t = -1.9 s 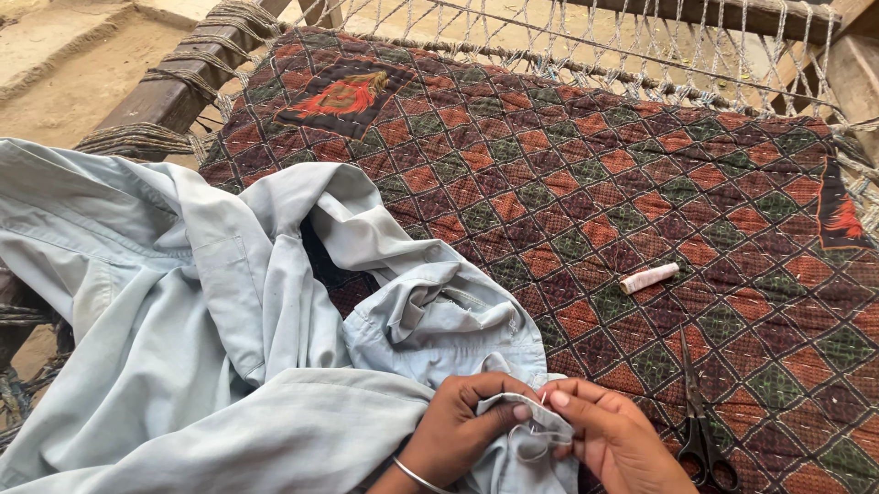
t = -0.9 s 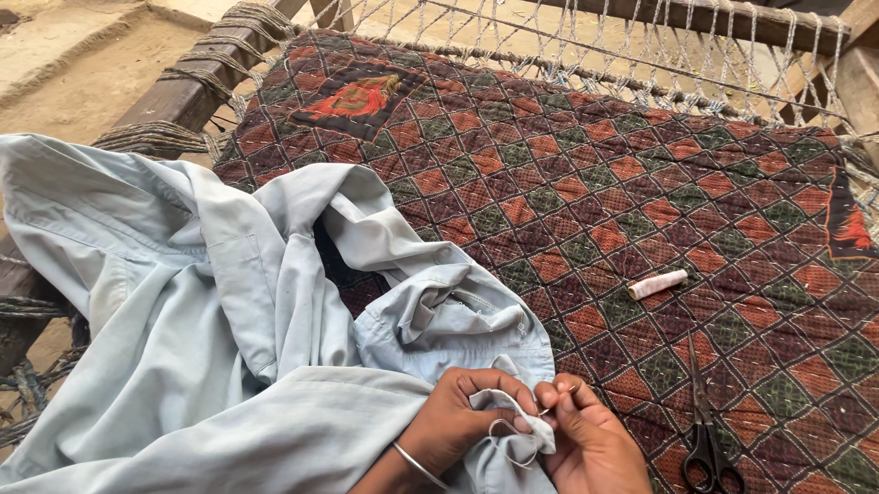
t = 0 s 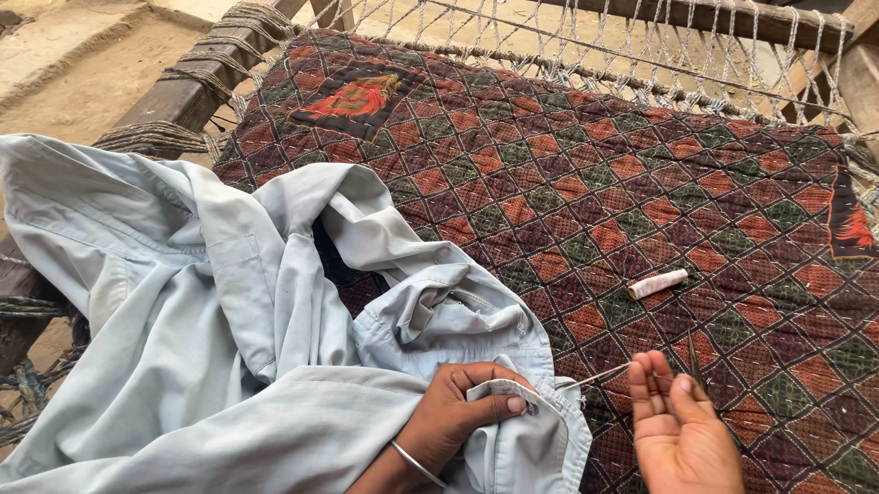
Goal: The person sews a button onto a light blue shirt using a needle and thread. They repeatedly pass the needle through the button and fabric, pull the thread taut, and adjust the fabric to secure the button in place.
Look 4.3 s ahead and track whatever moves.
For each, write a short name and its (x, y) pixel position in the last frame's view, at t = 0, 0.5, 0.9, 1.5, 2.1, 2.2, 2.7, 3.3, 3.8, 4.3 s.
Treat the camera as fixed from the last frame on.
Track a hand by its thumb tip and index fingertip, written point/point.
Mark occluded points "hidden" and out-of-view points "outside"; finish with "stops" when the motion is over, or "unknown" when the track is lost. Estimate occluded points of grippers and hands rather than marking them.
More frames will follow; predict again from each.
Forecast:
sewing needle with white thread: (659, 370) (697, 374) (567, 372) (575, 379) (534, 400) (546, 394) (571, 380) (544, 387) stops
small dark button: (532, 408) (532, 407) (536, 410) (533, 407) (542, 444) (540, 434) (532, 379) stops
left hand: (522, 407)/(532, 396) (523, 403)/(532, 396) (525, 405)/(536, 398) (527, 401)/(534, 399) (535, 436)/(548, 422) (535, 424)/(543, 422) (517, 374)/(521, 371) (517, 364)/(521, 376) (539, 395)/(540, 382) (542, 397)/(542, 382)
right hand: (683, 376)/(676, 373) (709, 375)/(709, 370) (594, 377)/(585, 373) (592, 376)/(580, 365) (546, 407)/(538, 407) (551, 393)/(546, 386) (593, 383)/(582, 374) (561, 393)/(553, 385) stops

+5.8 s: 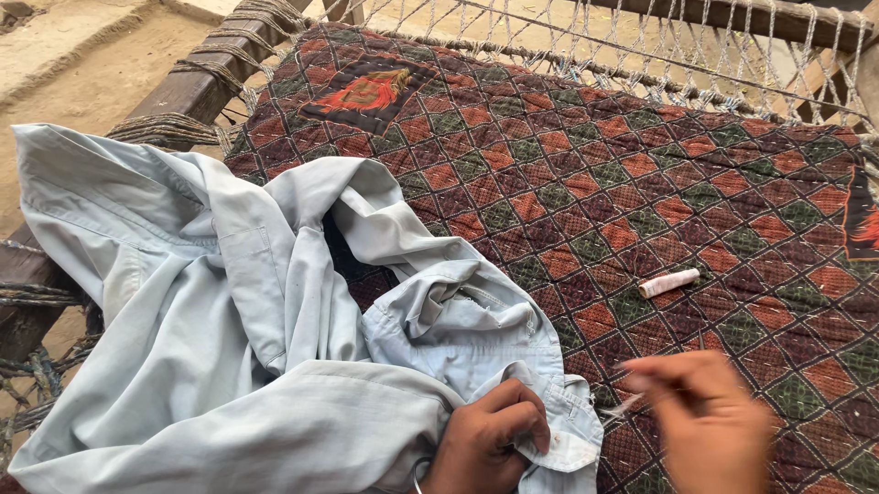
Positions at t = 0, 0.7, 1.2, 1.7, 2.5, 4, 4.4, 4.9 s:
sewing needle with white thread: (614, 369) (567, 412) (560, 418) (560, 419) (567, 400) hidden hidden hidden
small dark button: hidden hidden hidden hidden (553, 419) (540, 408) (536, 411) (533, 403)
left hand: (533, 450)/(535, 446) (527, 439)/(530, 435) (527, 440)/(531, 433) (530, 435)/(532, 429) (541, 411)/(542, 409) (548, 430)/(546, 403) (547, 433)/(544, 406) (537, 421)/(540, 399)
right hand: (641, 380)/(636, 367) (590, 411)/(579, 400) (583, 419)/(574, 403) (583, 411)/(566, 399) (596, 409)/(576, 394) (561, 415)/(551, 397) (558, 417)/(550, 403) (555, 414)/(545, 385)

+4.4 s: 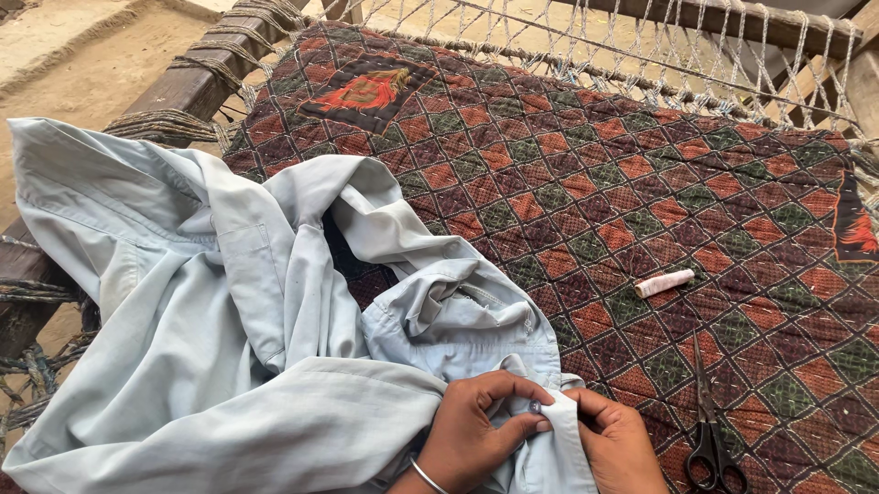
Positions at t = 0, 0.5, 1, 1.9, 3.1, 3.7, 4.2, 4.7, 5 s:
sewing needle with white thread: hidden hidden hidden (536, 405) (540, 410) (541, 406) (547, 405) (595, 380) (605, 368)
left hand: (547, 430)/(543, 403) (537, 418)/(540, 396) (534, 414)/(539, 396) (542, 425)/(538, 406) (547, 415)/(542, 394) (544, 414)/(537, 399) (544, 421)/(534, 408) stops
right hand: (555, 414)/(547, 401) (553, 411)/(543, 382) (550, 416)/(542, 383) (553, 415)/(546, 397) (550, 408)/(551, 397) (550, 406)/(553, 399) (563, 398)/(557, 400) (605, 382)/(604, 372) (623, 377)/(612, 362)

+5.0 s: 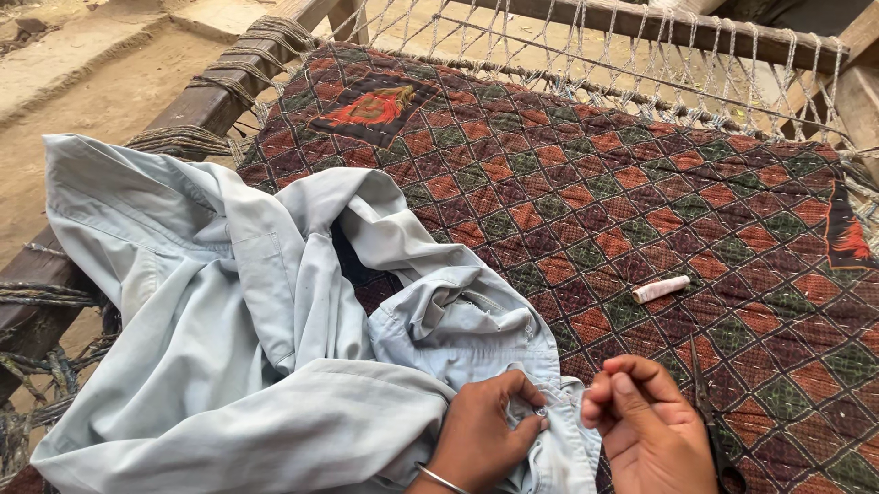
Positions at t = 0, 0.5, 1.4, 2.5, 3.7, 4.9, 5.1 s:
sewing needle with white thread: (604, 370) (674, 373) (629, 390) (556, 408) (555, 427) (532, 405) (522, 412)
left hand: (543, 424)/(535, 408) (545, 419)/(535, 405) (538, 408)/(540, 396) (540, 411)/(543, 393) (535, 433)/(548, 422) (519, 409)/(528, 397) (517, 415)/(530, 406)
right hand: (622, 379)/(611, 365) (696, 381)/(689, 356) (658, 401)/(645, 379) (562, 414)/(563, 403) (550, 423)/(547, 407) (537, 414)/(536, 404) (532, 416)/(559, 392)

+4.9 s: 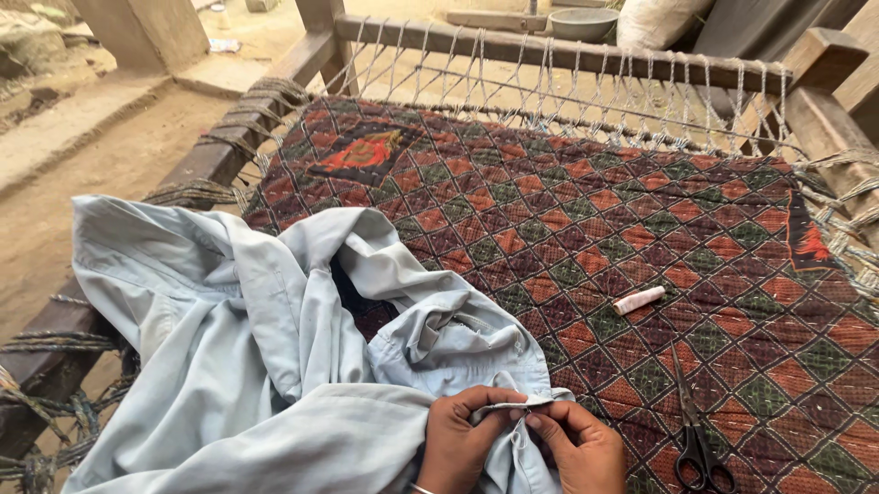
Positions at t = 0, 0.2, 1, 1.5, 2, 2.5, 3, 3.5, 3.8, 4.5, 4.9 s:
light blue shirt: (309, 360) (310, 364) (310, 371) (309, 368) (291, 373) (265, 443) (247, 370) (213, 350) (258, 358) (298, 354) (311, 347)
sewing needle with white thread: (527, 412) (518, 419) (530, 414) (541, 402) (510, 391) (388, 338) hidden hidden hidden (520, 344) (562, 355)
left hand: (512, 413)/(520, 402) (511, 419)/(523, 410) (513, 432)/(522, 423) (518, 420)/(525, 414) (494, 412)/(500, 403) (348, 358)/(373, 338) (415, 318)/(421, 312) (383, 346)/(393, 337) (416, 359)/(421, 349) (449, 366)/(455, 356) (448, 356)/(457, 356)
right hand: (533, 420)/(532, 411) (528, 421)/(552, 397) (539, 416)/(533, 420) (552, 403)/(544, 406) (522, 393)/(522, 389) (396, 328)/(405, 325) (435, 301)/(435, 298) (399, 325)/(400, 324) (436, 336)/(429, 338) (530, 340)/(528, 345) (572, 357)/(571, 355)

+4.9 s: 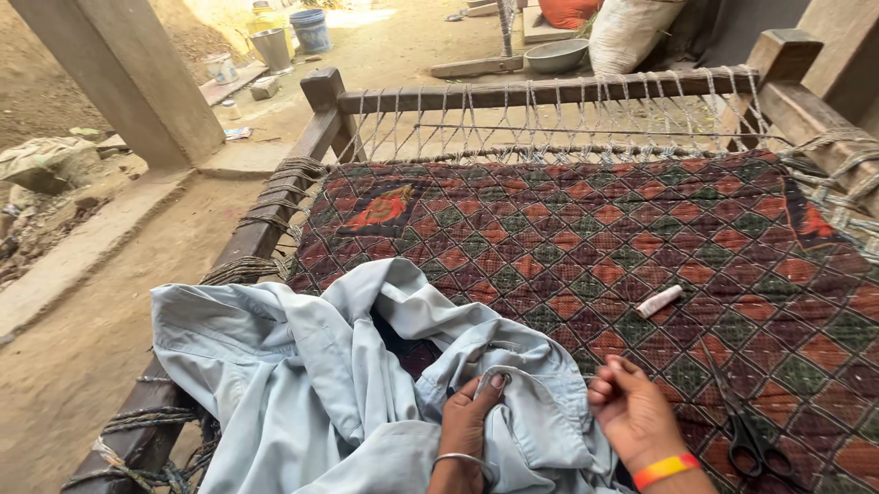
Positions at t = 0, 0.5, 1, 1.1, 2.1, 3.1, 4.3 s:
sewing needle with white thread: (604, 361) (642, 352) hidden hidden (553, 369) (545, 371) hidden
small dark button: (507, 379) (508, 377) (509, 374) (509, 377) (539, 382) stops
left hand: (499, 378)/(507, 377) (500, 375)/(509, 373) (494, 369)/(503, 372) (494, 369)/(503, 372) (531, 389)/(529, 375) (523, 380)/(530, 372) (545, 396)/(540, 368)
right hand: (614, 362)/(613, 360) (651, 352)/(650, 351) (607, 374)/(615, 375) (607, 376)/(613, 373) (568, 363)/(561, 359) (556, 383)/(545, 378) (555, 383)/(541, 376)

